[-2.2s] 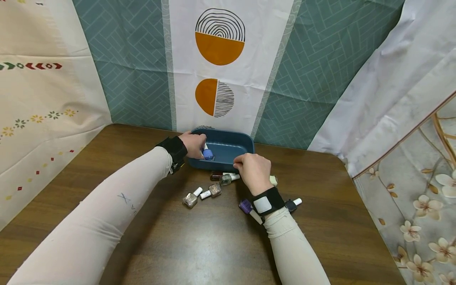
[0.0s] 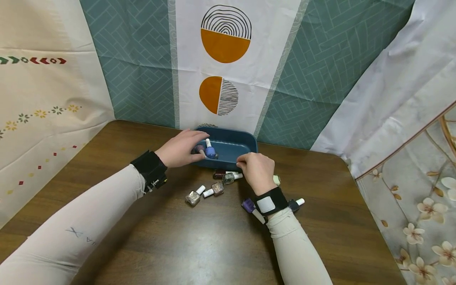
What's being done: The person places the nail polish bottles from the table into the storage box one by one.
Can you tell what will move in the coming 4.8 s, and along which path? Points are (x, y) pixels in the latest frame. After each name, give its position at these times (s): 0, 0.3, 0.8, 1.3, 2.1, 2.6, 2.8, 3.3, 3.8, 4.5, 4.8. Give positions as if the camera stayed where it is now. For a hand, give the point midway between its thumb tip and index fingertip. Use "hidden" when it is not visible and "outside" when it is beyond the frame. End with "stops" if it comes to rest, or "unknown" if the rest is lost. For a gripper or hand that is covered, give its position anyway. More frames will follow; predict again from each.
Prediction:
left hand: (204, 147) (203, 155) (204, 167) (203, 180) (203, 196) (201, 199) stops

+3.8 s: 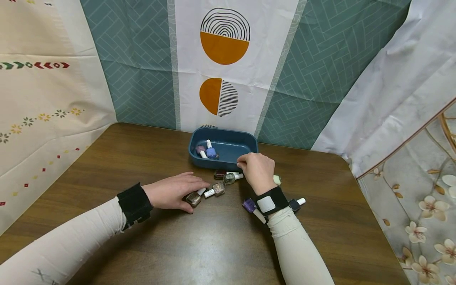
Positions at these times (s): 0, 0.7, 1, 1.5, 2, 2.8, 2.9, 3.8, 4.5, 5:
gold glitter nail polish bottle: (195, 197) (195, 198) (195, 197) (196, 196) (198, 188) (202, 165) (202, 162) (205, 148) (206, 144) (205, 145)
left hand: (200, 199) (199, 199) (200, 199) (201, 196) (203, 187) (206, 165) (206, 163) (209, 148) (208, 143) (208, 144)

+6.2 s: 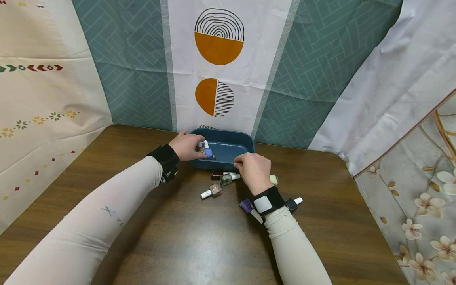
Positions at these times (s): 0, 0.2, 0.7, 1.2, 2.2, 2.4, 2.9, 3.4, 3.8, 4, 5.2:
left hand: (203, 148) (204, 149) (203, 149) (204, 143) (204, 155) (204, 156) (201, 159) stops
right hand: (232, 163) (232, 163) (232, 163) (232, 163) (232, 163) (232, 163) (232, 162) (232, 162) (231, 162) (231, 163) (260, 177)

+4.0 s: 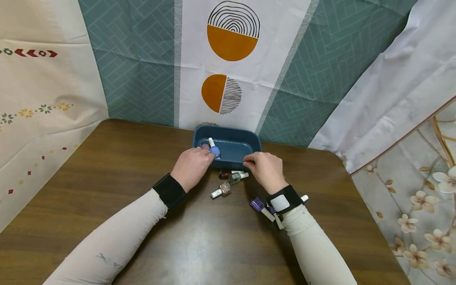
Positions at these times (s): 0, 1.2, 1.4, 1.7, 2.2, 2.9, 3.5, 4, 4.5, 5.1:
black nail polish bottle with white cap: (302, 199) (302, 199) (302, 199) (302, 199) (302, 199) (302, 200) (302, 200) (302, 200) (300, 199) (293, 185)
right hand: (242, 162) (272, 177) (277, 178) (284, 182) (295, 194) (297, 197) (298, 199) (297, 200) (296, 197) (288, 185)

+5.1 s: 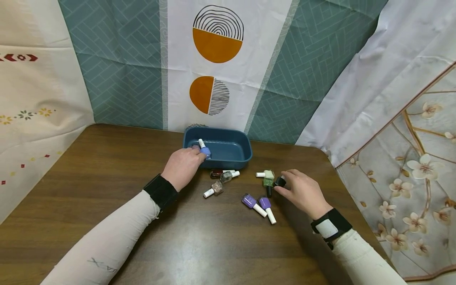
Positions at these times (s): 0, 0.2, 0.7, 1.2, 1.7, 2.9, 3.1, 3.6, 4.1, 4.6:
black nail polish bottle with white cap: (281, 181) (275, 177) (261, 166) (251, 158) (237, 152) (222, 151) (221, 151) (218, 155) hidden hidden
right hand: (277, 182) (272, 176) (258, 166) (247, 158) (233, 152) (217, 152) (216, 153) (215, 158) stops

